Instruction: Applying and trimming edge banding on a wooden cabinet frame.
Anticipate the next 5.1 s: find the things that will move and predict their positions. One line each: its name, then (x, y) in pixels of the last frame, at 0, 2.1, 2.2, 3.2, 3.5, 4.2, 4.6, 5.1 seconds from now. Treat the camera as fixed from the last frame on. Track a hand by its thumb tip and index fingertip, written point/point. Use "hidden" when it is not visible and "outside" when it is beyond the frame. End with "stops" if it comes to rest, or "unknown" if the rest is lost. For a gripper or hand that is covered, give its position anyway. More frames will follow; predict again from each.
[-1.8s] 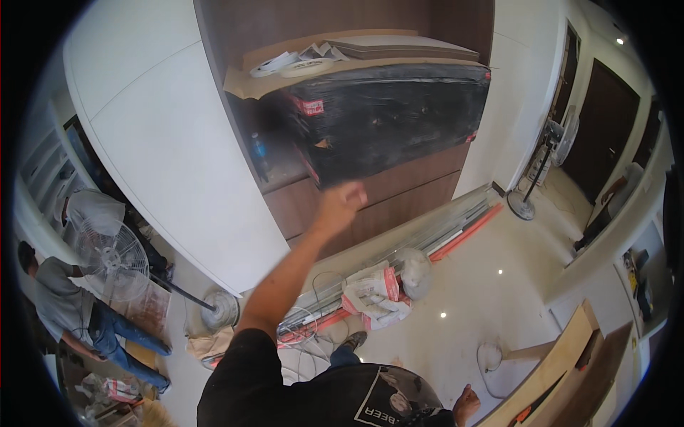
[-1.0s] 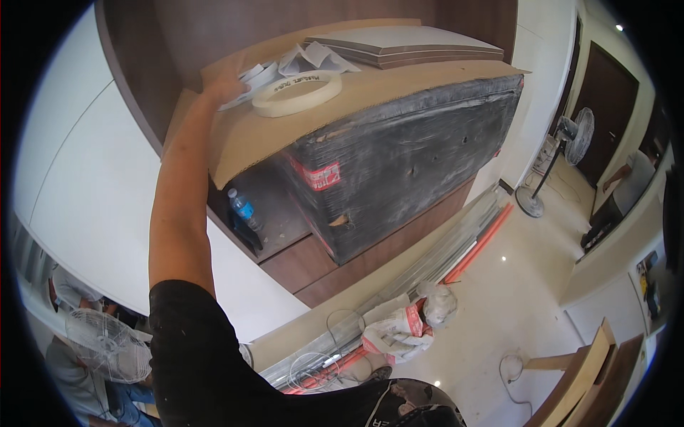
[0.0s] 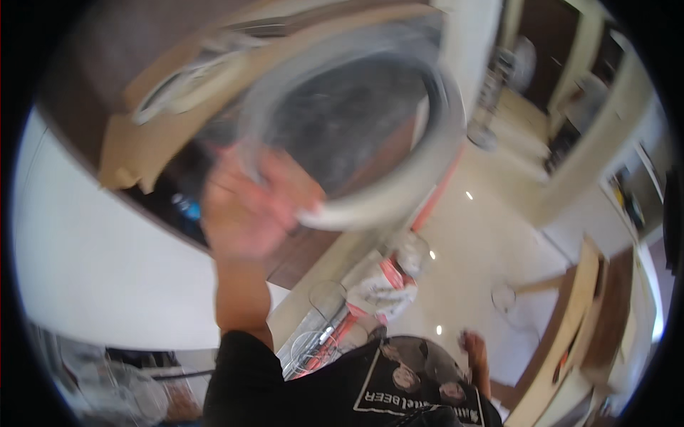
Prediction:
white edge banding roll: (353, 126) outside outside outside hidden hidden hidden hidden
left hand: (249, 182)/(279, 170) outside outside outside unknown
right hand: (465, 340)/(462, 338) outside outside unknown

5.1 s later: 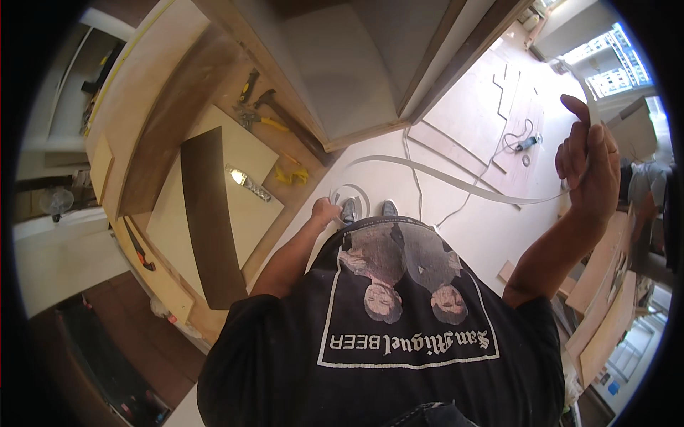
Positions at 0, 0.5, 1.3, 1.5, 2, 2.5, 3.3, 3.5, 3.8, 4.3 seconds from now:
white edge banding roll: (438, 176) (441, 188) (401, 178) (408, 191) (301, 221) (303, 263) (409, 175) (434, 149) (449, 118) hidden
left hand: (339, 207)/(334, 206) (363, 204)/(348, 202) (414, 200)/(427, 184) (415, 196)/(423, 186) (124, 279)/(119, 252) (171, 270)/(174, 233) (407, 190)/(410, 202) (400, 191)/(402, 197) (358, 190)/(349, 182) unknown
right hand: (601, 123)/(565, 97) (617, 149)/(593, 121) (426, 202)/(429, 203) (430, 207)/(434, 211) (429, 195)/(428, 196) (431, 196)/(425, 183) (420, 176)/(415, 165) (481, 116)/(481, 109) (566, 78)/(574, 72) unknown

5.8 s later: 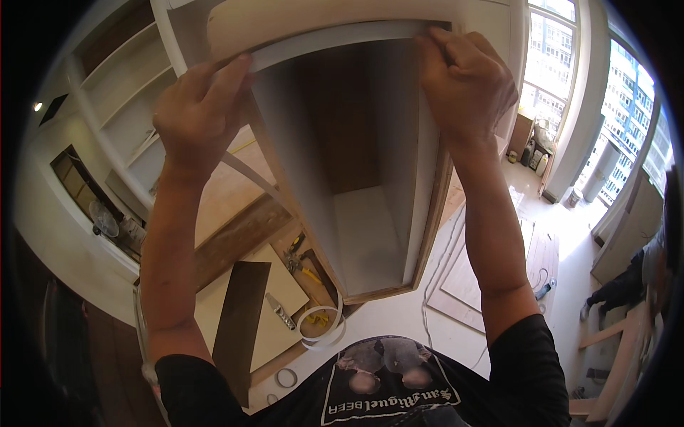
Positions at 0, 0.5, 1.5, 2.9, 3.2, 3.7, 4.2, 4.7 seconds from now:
white edge banding roll: (310, 42) (279, 55) (293, 44) (451, 236) (463, 199) (453, 177) (452, 159) (440, 154)
left hand: (242, 76)/(245, 57) (251, 73)/(222, 66) (246, 63)/(218, 56) (435, 297)/(440, 306) (460, 243)/(457, 216) (459, 216)/(454, 187) (457, 196)/(456, 166) (438, 195)/(440, 166)
right hand: (426, 40)/(433, 37) (434, 42)/(437, 36) (335, 115)/(353, 50) (460, 197)/(489, 138) (476, 99)/(488, 81) (456, 84)/(461, 70) (458, 55)/(459, 44) (458, 50)/(463, 39)

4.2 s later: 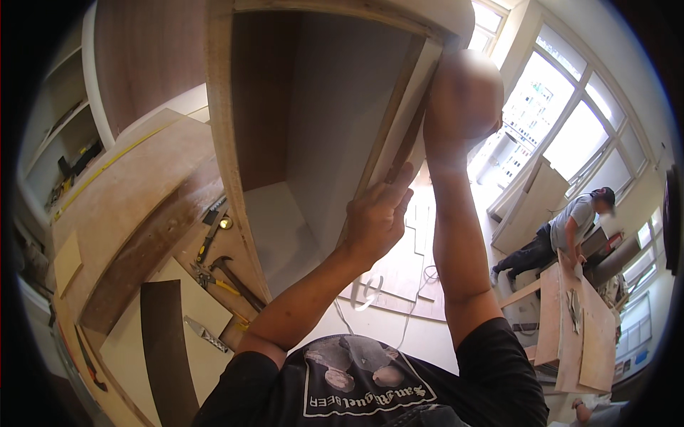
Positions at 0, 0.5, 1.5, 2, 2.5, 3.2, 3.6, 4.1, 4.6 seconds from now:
white edge banding roll: (417, 158) (403, 152) (393, 178) (388, 186) (382, 195) (379, 232) (364, 235) (354, 241) (354, 248)
left hand: (406, 192)/(413, 164) (387, 191)/(392, 162) (381, 204)/(380, 196) (379, 200)/(380, 198) (377, 202)/(382, 196) (367, 217)/(375, 208) (352, 258)/(351, 251) (345, 283)/(340, 277) (310, 340)/(305, 342)
right hand: (448, 63)/(455, 54) (447, 58)/(460, 51) (458, 38)/(468, 30) (422, 111)/(440, 91) (380, 191)/(384, 174) (381, 172)/(386, 171) (386, 173)/(384, 179) (383, 171)/(383, 174) (381, 171)/(381, 172)

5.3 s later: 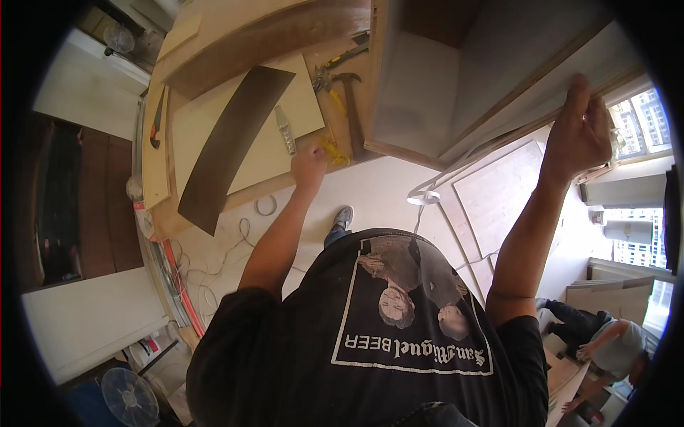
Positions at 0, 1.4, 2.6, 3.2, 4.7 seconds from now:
white edge banding roll: (492, 139) (535, 104) (486, 141) (480, 144) (482, 145)
wooden pencil: hidden (309, 115) (373, 202) (407, 185) (484, 182)
left hand: (321, 151)/(318, 152) (312, 120)/(312, 122) (373, 192)/(379, 200) (413, 185)/(416, 193) (477, 172)/(480, 151)
right hand: (576, 78)/(571, 88) (594, 86)/(633, 81) (596, 62)/(622, 54) unknown

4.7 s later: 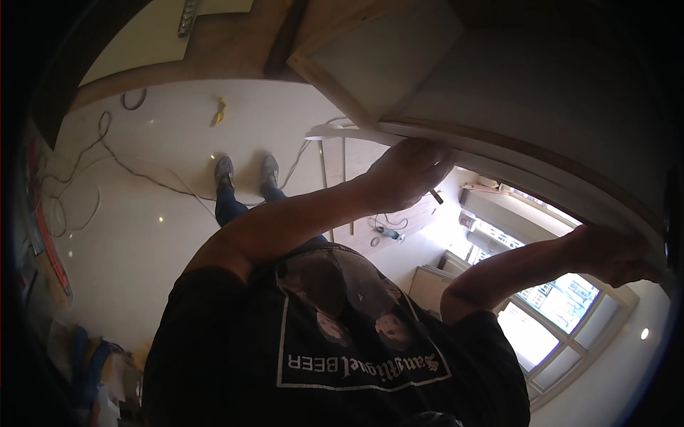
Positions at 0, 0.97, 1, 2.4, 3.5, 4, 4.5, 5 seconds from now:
white edge banding roll: (470, 162) (379, 136) (376, 136) (402, 143) (389, 141) stops
wooden pencil: (433, 192) (428, 186) (427, 185) hidden (340, 129) (348, 130) stops
left hand: (428, 173)/(453, 158) (438, 168)/(449, 150) (438, 168)/(449, 151) (368, 152)/(373, 140) (345, 124)/(351, 124) (366, 133)/(367, 133) stops
right hand: (638, 205)/(659, 253) (444, 180)/(437, 164) (444, 179)/(437, 161) (436, 154)/(437, 147) (433, 152)/(437, 147) (435, 153)/(438, 148) (434, 156)/(438, 149) (434, 149)/(439, 146)

